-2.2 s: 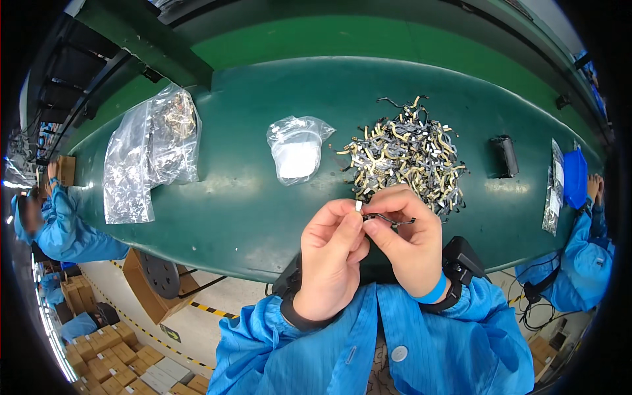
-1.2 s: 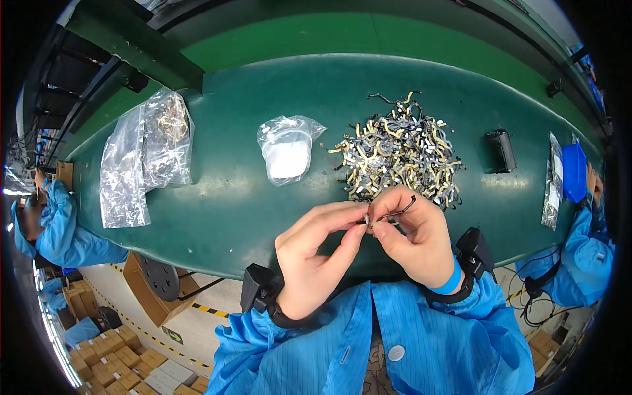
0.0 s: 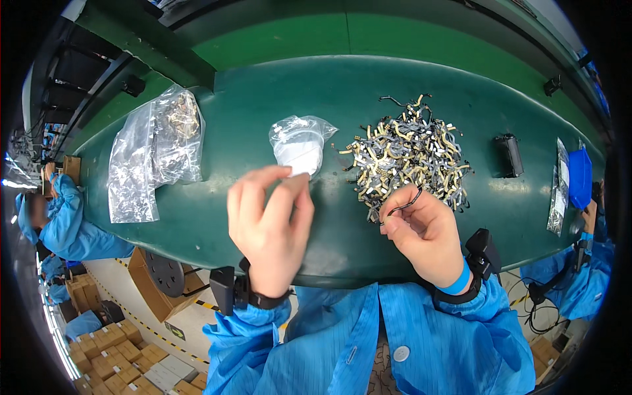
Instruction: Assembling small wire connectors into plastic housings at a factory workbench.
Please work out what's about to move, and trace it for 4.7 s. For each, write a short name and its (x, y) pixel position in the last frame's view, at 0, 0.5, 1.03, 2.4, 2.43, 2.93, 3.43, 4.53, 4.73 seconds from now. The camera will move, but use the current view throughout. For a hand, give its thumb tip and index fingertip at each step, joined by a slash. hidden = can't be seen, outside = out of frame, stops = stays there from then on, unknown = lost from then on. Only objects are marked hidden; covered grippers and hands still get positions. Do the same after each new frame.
black plastic housing: (509, 156) (509, 156) (509, 156) (498, 183) (489, 192) (425, 218) (419, 211) stops
thin flex cable with connector: (400, 207) (401, 207) (399, 234) (378, 204) (378, 202) (400, 177) (404, 189) (401, 178) (399, 178)
left hand: (297, 192)/(301, 181) (314, 207)/(319, 197) (362, 247)/(373, 242) (357, 196)/(351, 198) (359, 196)/(353, 196) (357, 225)/(375, 192) (344, 242)/(383, 210) (359, 247)/(381, 195) (360, 254)/(376, 193)
right hand: (384, 225)/(385, 216) (392, 221)/(389, 214) (400, 244)/(383, 251) (482, 228)/(512, 143) (474, 234)/(507, 148) (397, 269)/(451, 177) (390, 265)/(444, 176) (391, 254)/(446, 171) (392, 253)/(445, 170)

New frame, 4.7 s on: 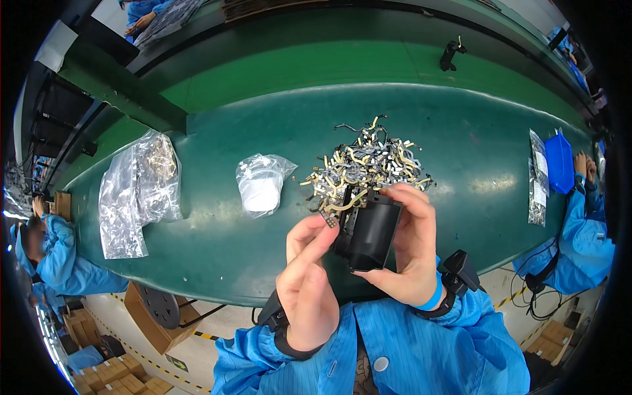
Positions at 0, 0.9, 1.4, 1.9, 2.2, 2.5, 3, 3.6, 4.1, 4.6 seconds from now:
black plastic housing: (369, 230) (330, 267) (331, 264) (335, 257) (340, 251) (336, 253) (327, 255) (316, 256) (325, 255) (323, 260)
thin flex cable with connector: (347, 205) (305, 237) (315, 236) (331, 219) (343, 216) (340, 220) (331, 227) (325, 239) (337, 252) (335, 258)
left hand: (314, 277)/(329, 220) (314, 239)/(273, 245) (317, 250)/(284, 247) (318, 255)/(322, 234) (323, 258)/(326, 239) (326, 259)/(323, 243) (318, 255)/(306, 251) (319, 257)/(297, 246) (345, 271)/(305, 249) (342, 276)/(308, 257)
right hand: (354, 272)/(394, 190) (328, 294)/(358, 235) (329, 287)/(354, 234) (336, 294)/(373, 218) (339, 286)/(368, 218) (339, 286)/(362, 222) (335, 286)/(345, 233) (330, 280)/(330, 243) (352, 268)/(355, 219) (351, 253)/(357, 240)

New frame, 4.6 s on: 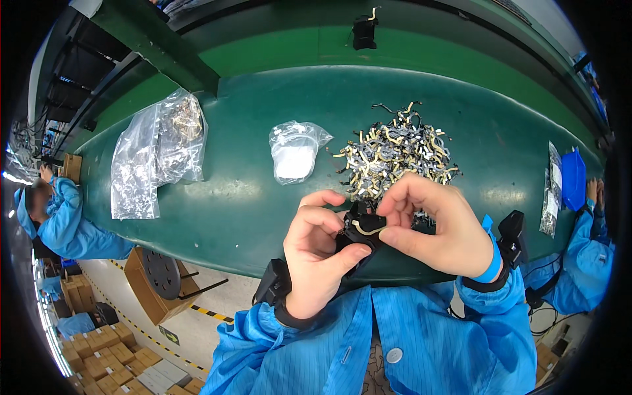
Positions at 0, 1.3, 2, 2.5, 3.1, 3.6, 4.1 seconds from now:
black plastic housing: (359, 229) (358, 243) (362, 239) (357, 234) (362, 242) (370, 238) (366, 247)
thin flex cable with connector: (367, 231) (362, 233) (370, 245) (367, 240) (361, 231) (372, 231) (378, 247)
left hand: (371, 251)/(339, 227) (355, 257)/(335, 229) (372, 264)/(345, 237) (373, 259)/(347, 234) (363, 265)/(339, 234) (371, 263)/(349, 233) (354, 246)/(351, 235)
right hand: (384, 227)/(391, 214) (401, 241)/(389, 234) (409, 254)/(393, 231) (384, 251)/(389, 240) (399, 248)/(387, 229) (376, 274)/(374, 226) (369, 271)/(371, 239)

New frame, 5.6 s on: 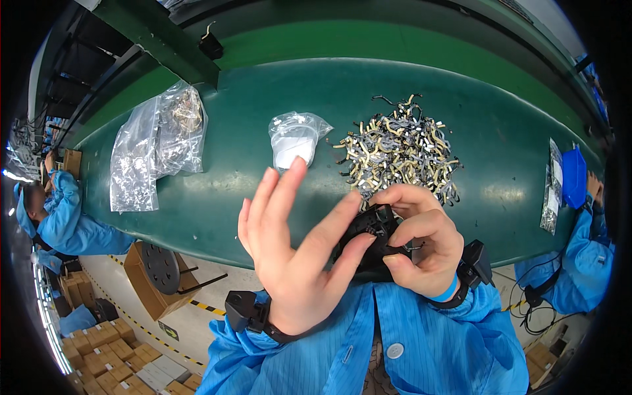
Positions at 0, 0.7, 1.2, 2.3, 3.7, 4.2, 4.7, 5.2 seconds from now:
thin flex cable with connector: (397, 244) (396, 237) (373, 236) (373, 236) hidden hidden (395, 246) (392, 251)
left hand: (350, 236)/(349, 218) (358, 242)/(354, 233) (357, 236)/(354, 230) (356, 240)/(353, 227) (362, 240)/(357, 232) (362, 238)/(355, 231) (372, 246)/(362, 233) (352, 244)/(358, 238)

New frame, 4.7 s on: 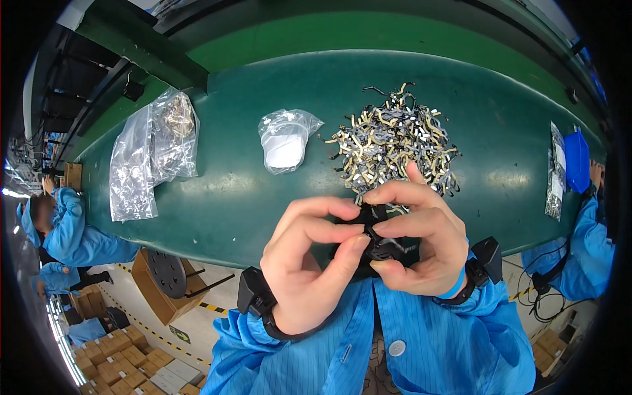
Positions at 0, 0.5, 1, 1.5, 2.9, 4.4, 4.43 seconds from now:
black plastic housing: (372, 235) (375, 235) (369, 238) (374, 241) (362, 226) (319, 63) (302, 44)
thin flex cable with connector: (390, 243) (387, 248) (388, 259) (387, 261) (367, 245) (313, 29) (295, 16)
left hand: (366, 243)/(354, 231) (345, 242)/(349, 237) (345, 245)/(340, 234) (342, 240)/(343, 244) (343, 252)/(333, 241) (285, 63)/(284, 56) (266, 44)/(266, 39)
right hand: (370, 259)/(381, 225) (370, 261)/(379, 229) (368, 269)/(372, 249) (361, 279)/(390, 230) (388, 247)/(404, 235) (413, 126)/(419, 96) (423, 114)/(428, 91)

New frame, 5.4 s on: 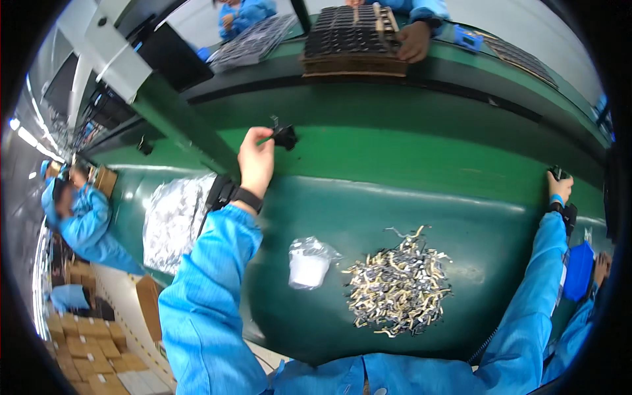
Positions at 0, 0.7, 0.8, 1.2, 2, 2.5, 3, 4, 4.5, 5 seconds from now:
black plastic housing: (284, 137) (261, 127) (261, 127) (261, 127) (261, 127) (261, 127) (261, 127) hidden hidden hidden
black plastic housing: (559, 174) (495, 211) (488, 241) (478, 275) (474, 283) stops
thin flex cable with connector: hidden hidden hidden hidden (376, 309) (376, 335) (362, 334) (367, 316) (366, 319) (359, 338)
left hand: (269, 140)/(268, 134) (316, 213)/(317, 196) (337, 263)/(339, 249) (368, 273)/(368, 270) (354, 311)/(351, 309) (339, 338)/(345, 331) (337, 335)/(342, 329) (285, 278)/(286, 276) (303, 304)/(304, 302) (330, 346)/(336, 346)
right hand: (551, 172)/(570, 175) (508, 205)/(499, 206) (500, 237)/(493, 233) (489, 274)/(488, 268) (391, 319)/(391, 310) (356, 336)/(352, 330) (351, 338)/(350, 335) (346, 321)/(351, 322) (346, 327)/(350, 326) (347, 356)/(347, 356)

